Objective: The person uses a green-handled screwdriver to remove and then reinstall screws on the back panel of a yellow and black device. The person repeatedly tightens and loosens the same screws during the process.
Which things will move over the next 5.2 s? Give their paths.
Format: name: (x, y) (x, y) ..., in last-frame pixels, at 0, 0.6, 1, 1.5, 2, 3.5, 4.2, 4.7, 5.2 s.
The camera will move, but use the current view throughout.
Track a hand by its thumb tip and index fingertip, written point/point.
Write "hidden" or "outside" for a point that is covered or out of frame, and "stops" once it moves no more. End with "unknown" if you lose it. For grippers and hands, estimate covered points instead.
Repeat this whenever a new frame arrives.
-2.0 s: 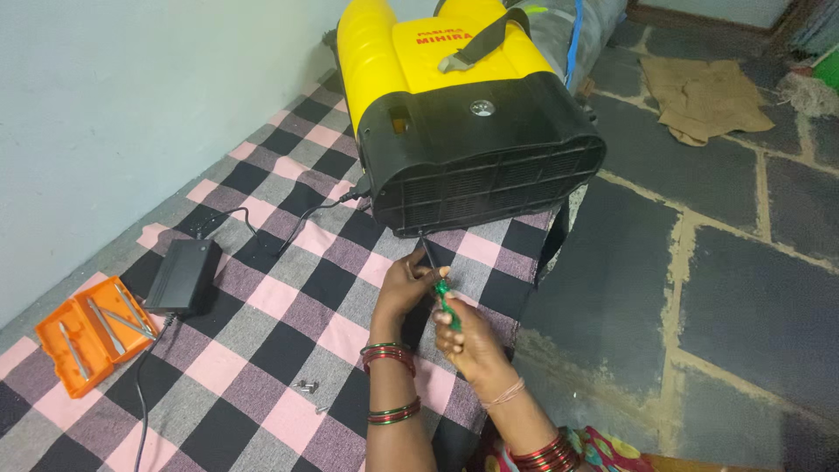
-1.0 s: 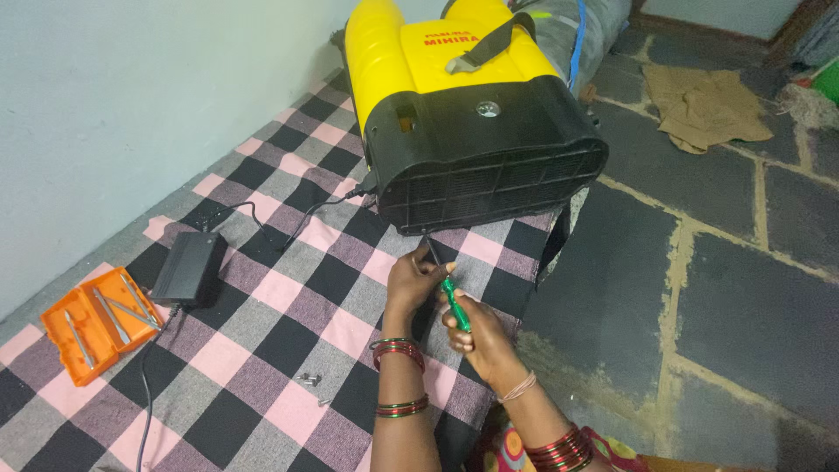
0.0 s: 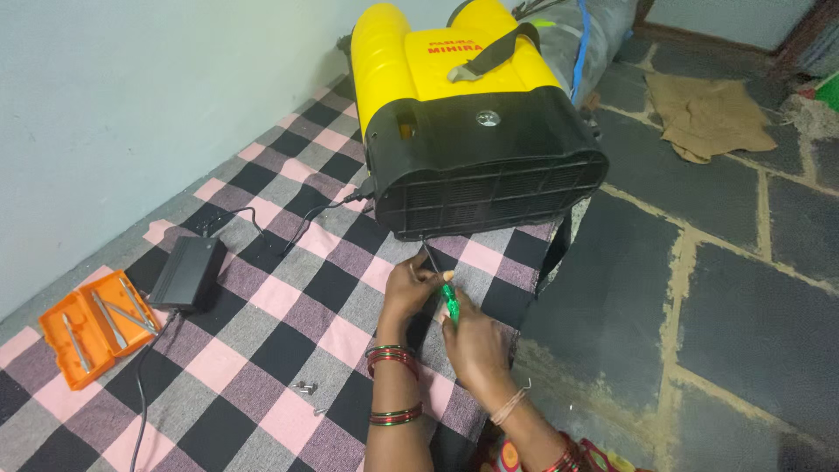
left hand: (451, 275)/(423, 251) (410, 247)/(370, 209) (399, 253)/(371, 210) stops
right hand: (446, 317)/(460, 289) (442, 318)/(453, 298) (445, 321)/(452, 308) (468, 295)/(446, 296) (447, 301)/(444, 291) (440, 296)/(444, 284) (438, 295)/(449, 286) (454, 275)/(435, 278) (433, 285)/(428, 294)

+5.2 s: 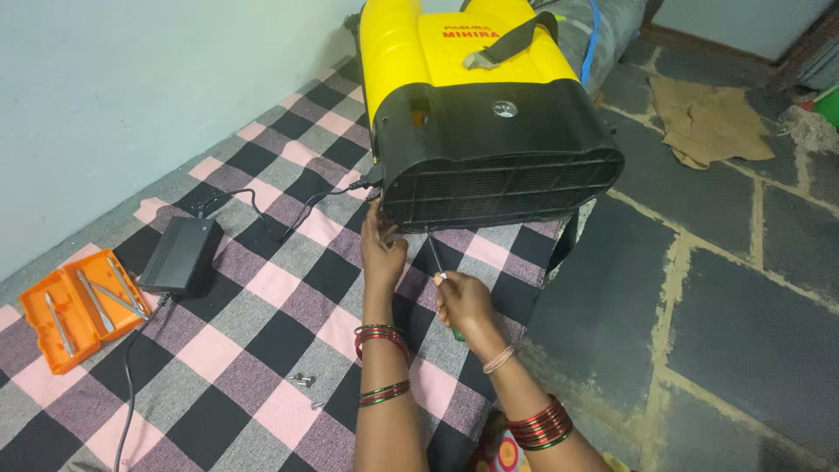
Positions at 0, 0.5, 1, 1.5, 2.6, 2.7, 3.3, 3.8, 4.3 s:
green-handled screwdriver: (443, 279) (448, 275) (457, 308) (452, 283) (451, 281) (450, 280) (446, 282) stops
right hand: (436, 279)/(430, 288) (457, 267)/(436, 268) (460, 332)/(469, 292) (454, 301)/(457, 273) (451, 299)/(457, 271) (451, 298)/(456, 272) (448, 297)/(454, 274) (440, 297)/(447, 275) (443, 289)/(439, 279)

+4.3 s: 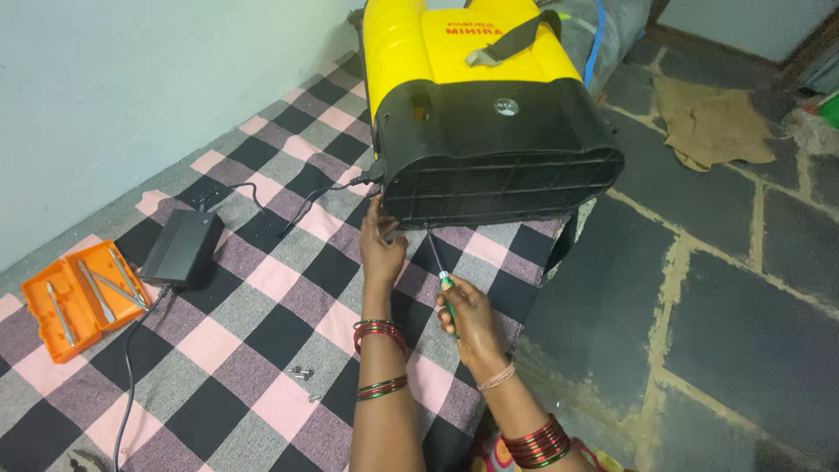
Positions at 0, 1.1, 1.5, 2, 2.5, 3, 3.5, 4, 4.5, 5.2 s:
green-handled screwdriver: (444, 279) (426, 256) (426, 256) (422, 256) (424, 254) (425, 255) (422, 254) (418, 253) (419, 254) (425, 249)
left hand: (400, 240)/(379, 195) (401, 237)/(382, 193) (402, 242)/(382, 191) (402, 238)/(383, 188) (404, 238)/(384, 189) (404, 236)/(384, 188) (404, 236)/(386, 189) (399, 219)/(381, 187) (415, 231)/(384, 183) (409, 217)/(383, 180)
right hand: (445, 286)/(441, 276) (423, 273)/(428, 246) (423, 275)/(429, 249) (419, 275)/(424, 246) (422, 274)/(426, 246) (422, 274)/(428, 246) (429, 269)/(414, 254) (432, 265)/(410, 251) (423, 268)/(415, 252) (423, 282)/(435, 259)

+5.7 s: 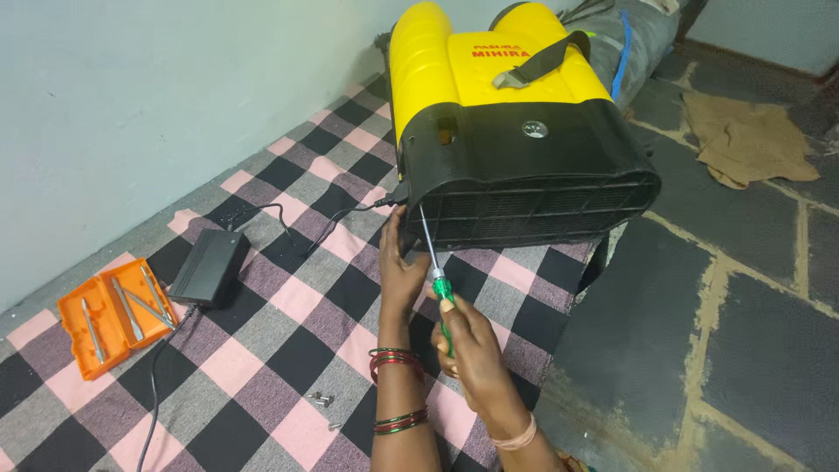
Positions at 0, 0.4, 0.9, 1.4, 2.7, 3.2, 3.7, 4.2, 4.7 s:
green-handled screwdriver: (439, 278) (438, 279) (438, 279) (443, 280) (436, 274) (448, 275) (437, 269) (425, 273) (435, 295)
left hand: (425, 252)/(404, 205) (428, 255)/(405, 206) (402, 228)/(399, 216) (432, 242)/(443, 249) (410, 237)/(422, 244) (432, 236)/(403, 201) (432, 249)/(401, 199) (434, 252)/(399, 203) (423, 248)/(398, 197)
right hand: (448, 304)/(426, 294) (451, 300)/(417, 290) (455, 300)/(420, 294) (433, 320)/(448, 291) (451, 302)/(417, 292) (443, 302)/(460, 270) (437, 286)/(436, 256) (443, 284)/(420, 268) (430, 325)/(439, 283)

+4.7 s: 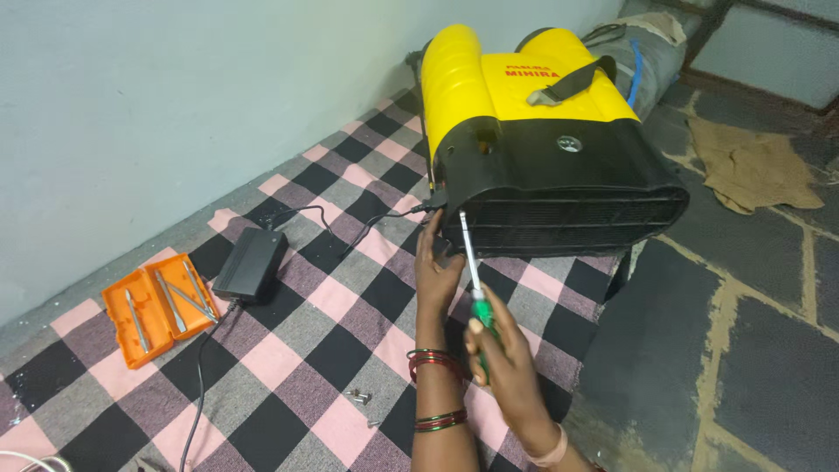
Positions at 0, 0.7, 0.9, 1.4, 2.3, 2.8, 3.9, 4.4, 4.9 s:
green-handled screwdriver: (480, 300) (480, 308) (478, 304) (484, 301) (479, 304) (478, 307) (485, 309) (507, 323) (673, 345)
small silver screw: hidden hidden hidden hidden hidden (362, 389) (342, 355) (435, 322) (588, 276)
left hand: (460, 258)/(439, 208) (445, 257)/(423, 214) (454, 254)/(433, 220) (381, 271)/(372, 254) (366, 384)/(364, 372) (353, 396)/(366, 378) (338, 355)/(333, 348) (431, 322)/(436, 307) (586, 274)/(580, 256)
right hand: (477, 329)/(482, 289) (480, 328)/(483, 303) (478, 324)/(481, 301) (483, 321)/(486, 297) (480, 327)/(481, 302) (478, 327)/(481, 302) (486, 324)/(488, 304) (514, 342)/(509, 318) (687, 371)/(675, 340)

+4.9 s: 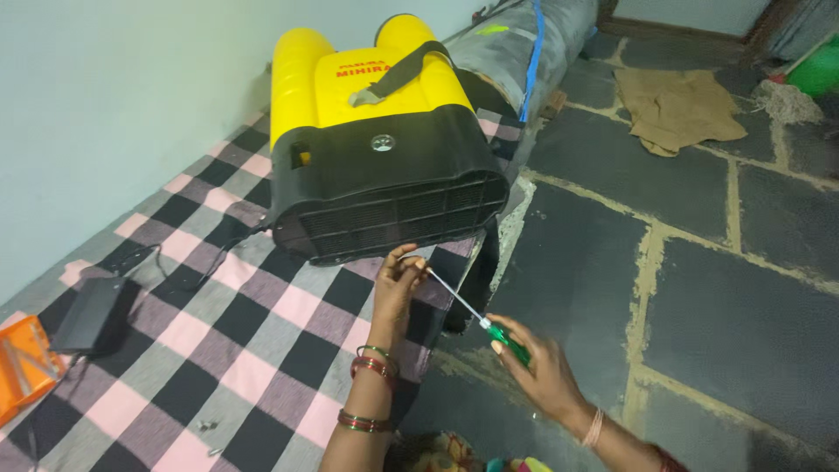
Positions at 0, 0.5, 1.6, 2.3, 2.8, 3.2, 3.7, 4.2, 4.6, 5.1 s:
green-handled screwdriver: (486, 324) (503, 312) (499, 316) (492, 311) (480, 301) (468, 296) (466, 295) stops
small silver screw: (425, 265) (446, 253) (445, 257) (446, 253) (436, 250) (429, 249) stops
left hand: (420, 264)/(415, 246) (442, 257)/(443, 244) (443, 258)/(444, 245) (443, 254)/(431, 257) (438, 263)/(424, 253) (433, 261)/(415, 250) stops
right hand: (496, 349)/(491, 318) (510, 337)/(506, 307) (504, 340)/(502, 313) (497, 332)/(497, 309) (482, 318)/(486, 298) (474, 316)/(476, 295) (472, 314)/(475, 295) (469, 314)/(470, 292) stops

